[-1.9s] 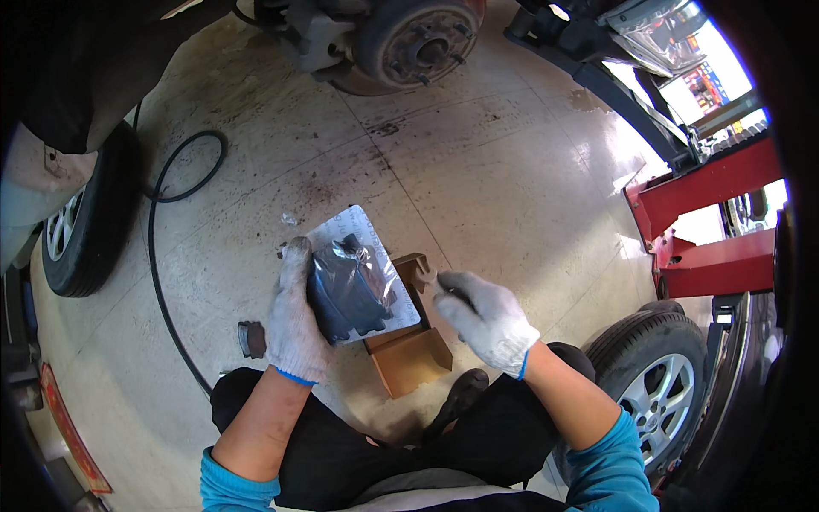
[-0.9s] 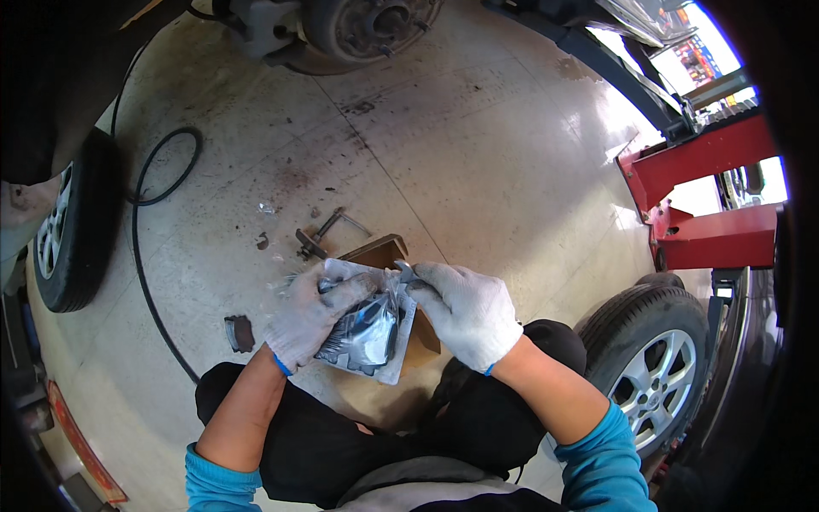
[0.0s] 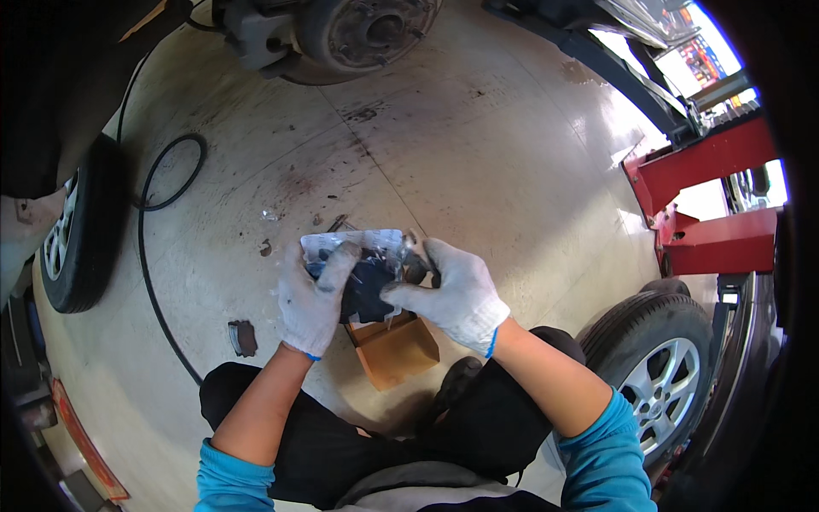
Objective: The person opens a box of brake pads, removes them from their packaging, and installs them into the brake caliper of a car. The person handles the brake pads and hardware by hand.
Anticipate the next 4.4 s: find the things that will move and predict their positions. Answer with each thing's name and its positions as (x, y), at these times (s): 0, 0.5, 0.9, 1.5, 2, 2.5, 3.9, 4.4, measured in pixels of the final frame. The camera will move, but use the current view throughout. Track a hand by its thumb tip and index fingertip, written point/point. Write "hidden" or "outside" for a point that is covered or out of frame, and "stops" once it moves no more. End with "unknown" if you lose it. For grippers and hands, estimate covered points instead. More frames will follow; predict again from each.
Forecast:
white printed brake pad packaging card with plastic film: (358, 271) (363, 262) (332, 257) (329, 262) (338, 270) (334, 276) (330, 255) (352, 242)
silver combination wrench: (420, 253) (340, 398) (396, 295) (365, 312) (365, 325) (398, 320) hidden hidden
black brake pad: (372, 287) (362, 265) (351, 271) (345, 276) (349, 283) (344, 289) (448, 284) (440, 300)
black brake pad: (337, 297) (338, 275) (325, 284) hidden hidden (315, 294) (299, 274) (326, 268)
left hand: (353, 248)/(333, 248) (324, 228)/(318, 236) (314, 230)/(309, 234) (320, 236)/(305, 236) (330, 241)/(316, 249) (299, 238)/(305, 247) (254, 227)/(310, 222) (316, 233)/(321, 221)
right hand: (393, 284)/(410, 270) (347, 389)/(352, 374) (365, 316)/(376, 277) (375, 318)/(371, 290) (373, 318)/(364, 299) (370, 345)/(381, 295) (449, 278)/(456, 276) (434, 236)/(443, 231)

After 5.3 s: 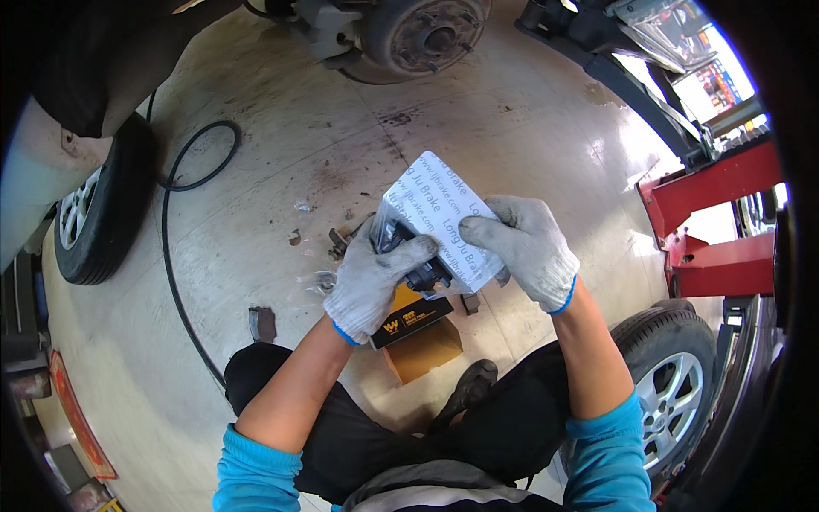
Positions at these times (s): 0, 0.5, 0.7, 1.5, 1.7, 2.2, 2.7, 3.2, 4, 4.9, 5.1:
white printed brake pad packaging card with plastic film: (442, 220) (447, 218) (466, 179) (425, 345) (425, 346) (425, 317) (436, 293) (447, 317) (388, 323) (411, 303) (399, 315)
cardboard brake pad box: (415, 325) (415, 325) (415, 325) (401, 306) (395, 303) (400, 326) stops
black brake pad: (416, 260) (388, 278) (383, 292) hidden hidden hidden hidden hidden (319, 273) (335, 246) (338, 252)
pair of dark brake pads: hidden hidden hidden (396, 310) (396, 310) (396, 313) (397, 315) (398, 317) (293, 313) (314, 299) (315, 302)
left hand: (431, 241)/(423, 223) (372, 269)/(396, 246) (393, 253)/(407, 249) (373, 291)/(351, 264) (372, 283)/(359, 260) (398, 317)/(387, 307) (412, 315)/(408, 298) (384, 332)/(380, 315) (324, 282)/(321, 270) (340, 272)/(338, 259) (341, 277)/(340, 270)
right hand: (467, 229)/(462, 227) (480, 197)/(478, 199) (512, 168)/(501, 168) (449, 353)/(435, 352) (443, 358)/(433, 354) (453, 307)/(444, 304) (465, 285)/(455, 281) (465, 314)/(457, 306) (414, 316)/(407, 310) (416, 323)/(415, 318) (410, 308)/(410, 299)

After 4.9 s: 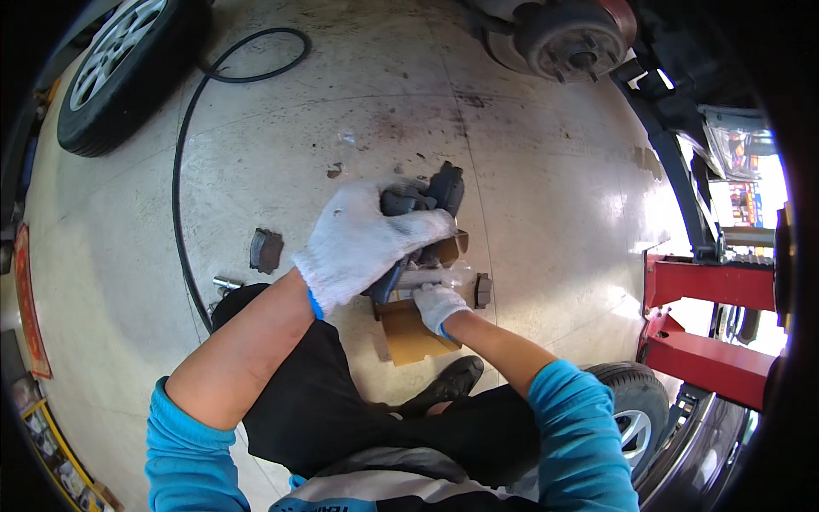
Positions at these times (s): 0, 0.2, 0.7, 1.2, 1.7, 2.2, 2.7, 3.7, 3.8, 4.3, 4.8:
white printed brake pad packaging card with plastic film: (425, 279) (405, 287) hidden hidden hidden hidden hidden hidden hidden hidden hidden
black brake pad: (443, 195) (431, 202) (439, 198) (455, 204) (446, 207) (469, 213) (561, 244) hidden hidden hidden hidden
pair of dark brake pads: (399, 243) (395, 247) (406, 240) (408, 241) (396, 245) (414, 246) (477, 285) hidden hidden (489, 290) (489, 290)
small clear plastic hardware bag: hidden hidden hidden (438, 275) (470, 274) (535, 272) hidden (581, 312) (590, 311) (605, 265) (553, 248)
small metal brake clip: hidden hidden hidden hidden hidden hidden hidden (576, 315) (585, 314) (592, 257) (553, 244)
left hand: (447, 224)/(430, 210) (443, 230)/(424, 221) (445, 225)/(425, 223) (452, 228)/(436, 220) (437, 225)/(423, 211) (439, 212)/(445, 225) (497, 251)/(491, 255) (532, 284)/(527, 264) (549, 284)/(542, 266) (585, 273)/(578, 255) (546, 256)/(545, 248)
right hand: (424, 301)/(422, 296) (420, 284)/(420, 275) (419, 308)/(417, 304) (431, 310)/(433, 306) (414, 319)/(410, 311) (550, 251)/(528, 238) (538, 225)/(530, 235) (602, 306)/(579, 279) (606, 307)/(586, 275) (611, 289)/(611, 243) (566, 271)/(556, 268)

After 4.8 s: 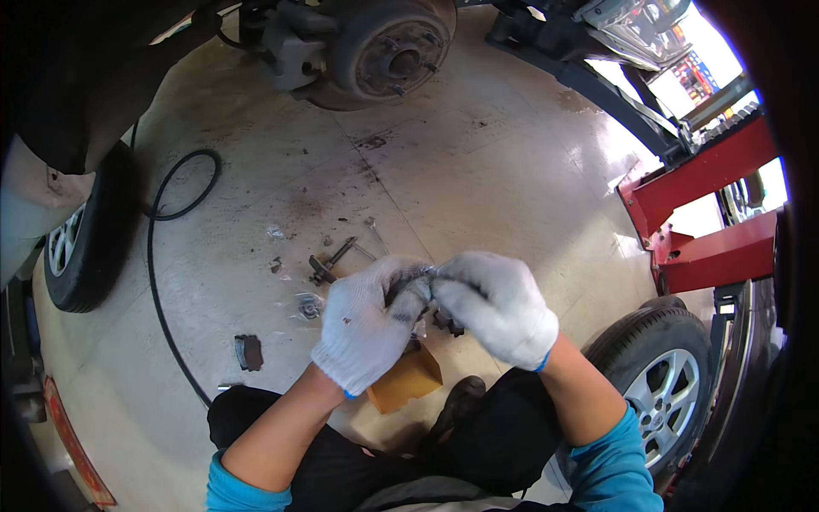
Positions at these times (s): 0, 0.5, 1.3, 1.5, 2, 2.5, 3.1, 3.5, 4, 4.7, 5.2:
cardboard brake pad box: (399, 369) (399, 369) (399, 369) (399, 369) (371, 345) (278, 357) (256, 336) stops
black brake pad: hidden (458, 314) (458, 314) (458, 314) (458, 314) (460, 311) (405, 353) (287, 253) (329, 293) (333, 278) (333, 280)
small clear plastic hardware bag: (429, 275) (383, 342) hidden hidden hidden hidden hidden hidden hidden hidden hidden
small metal brake clip: (426, 271) (388, 250) (430, 283) hidden hidden hidden hidden hidden hidden hidden (393, 291)
left hand: (423, 286)/(426, 277) (378, 255)/(393, 250) (375, 276)/(375, 260) (386, 343)/(380, 331) (357, 367)/(351, 337) (276, 354)/(267, 349) (407, 321)/(414, 298) (284, 243)/(302, 228) (344, 278)/(334, 249) (320, 268)/(334, 257) (322, 271)/(332, 254)
right hand: (445, 294)/(442, 291) (405, 374)/(400, 355) (417, 278)/(411, 260) (445, 267)/(426, 247) (483, 275)/(477, 271) (442, 328)/(460, 315) (430, 351)/(422, 323) (439, 270)/(414, 242) (431, 247)/(412, 267) (419, 268)/(402, 268) (404, 299)/(388, 277)

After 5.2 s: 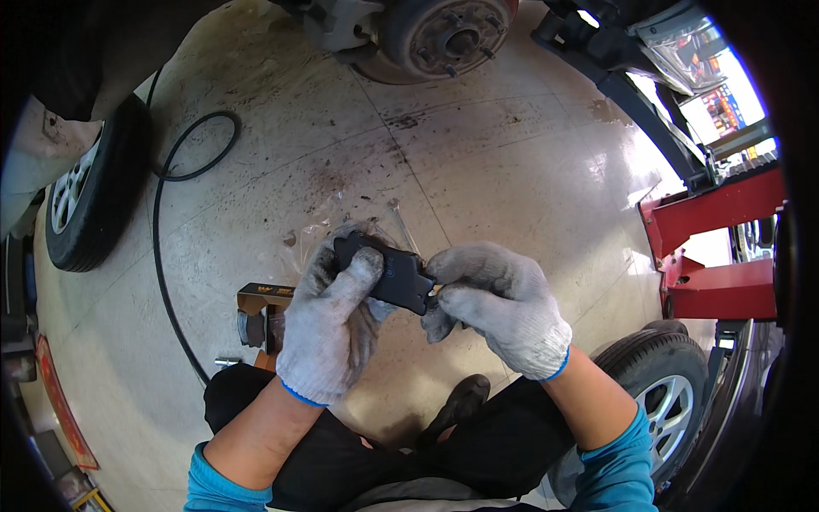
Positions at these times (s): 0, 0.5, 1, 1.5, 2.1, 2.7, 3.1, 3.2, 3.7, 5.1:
black brake pad: (386, 273) (402, 274) (403, 281) (420, 315) (469, 347) (517, 382) (399, 278) (395, 277) (394, 276) (449, 315)
small metal brake clip: (435, 287) (454, 269) (453, 273) (450, 283) (473, 299) (426, 317) (400, 326) (399, 326) hidden (462, 282)
left hand: (357, 255)/(368, 236) (371, 280)/(368, 246) (372, 303)/(368, 250) (413, 355)/(358, 318) (455, 385)/(406, 405) (473, 427)/(420, 430) (378, 306)/(388, 252) (368, 297)/(391, 245) (362, 286)/(380, 245) (424, 339)/(411, 327)
right hand: (447, 298)/(430, 270) (469, 271)/(455, 251) (461, 289)/(443, 259) (457, 297)/(451, 265) (487, 314)/(488, 281) (419, 398)/(419, 364) (401, 349)/(413, 309) (398, 350)/(409, 303) (432, 314)/(426, 288) (480, 291)/(464, 263)

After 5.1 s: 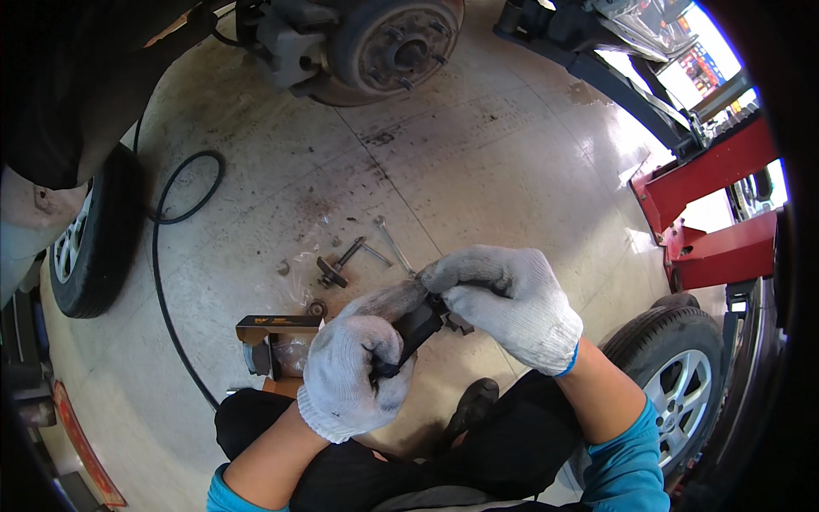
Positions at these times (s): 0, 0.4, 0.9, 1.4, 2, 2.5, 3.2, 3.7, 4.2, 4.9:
black brake pad: (412, 332) (407, 321) (387, 318) (389, 319) (389, 313) (385, 309) (385, 343) (413, 363) (394, 343) (337, 338)
small metal brake clip: (433, 296) (431, 288) (435, 280) (427, 289) (448, 281) (449, 283) (441, 304) (451, 329) hidden hidden
left hand: (405, 354)/(386, 345) (401, 342)/(390, 338) (393, 342)/(353, 326) (393, 347)/(357, 330) (390, 345)/(353, 305) (383, 345)/(346, 299) (394, 367)/(340, 341) (413, 394)/(373, 409) (379, 373)/(360, 329) (328, 323)/(323, 275)
right hand: (451, 302)/(433, 276) (451, 293)/(443, 246) (447, 287)/(440, 239) (448, 298)/(428, 266) (445, 300)/(443, 264) (441, 297)/(448, 273) (436, 324)/(432, 278) (454, 352)/(448, 303) (394, 412)/(394, 390) (486, 372)/(491, 357)

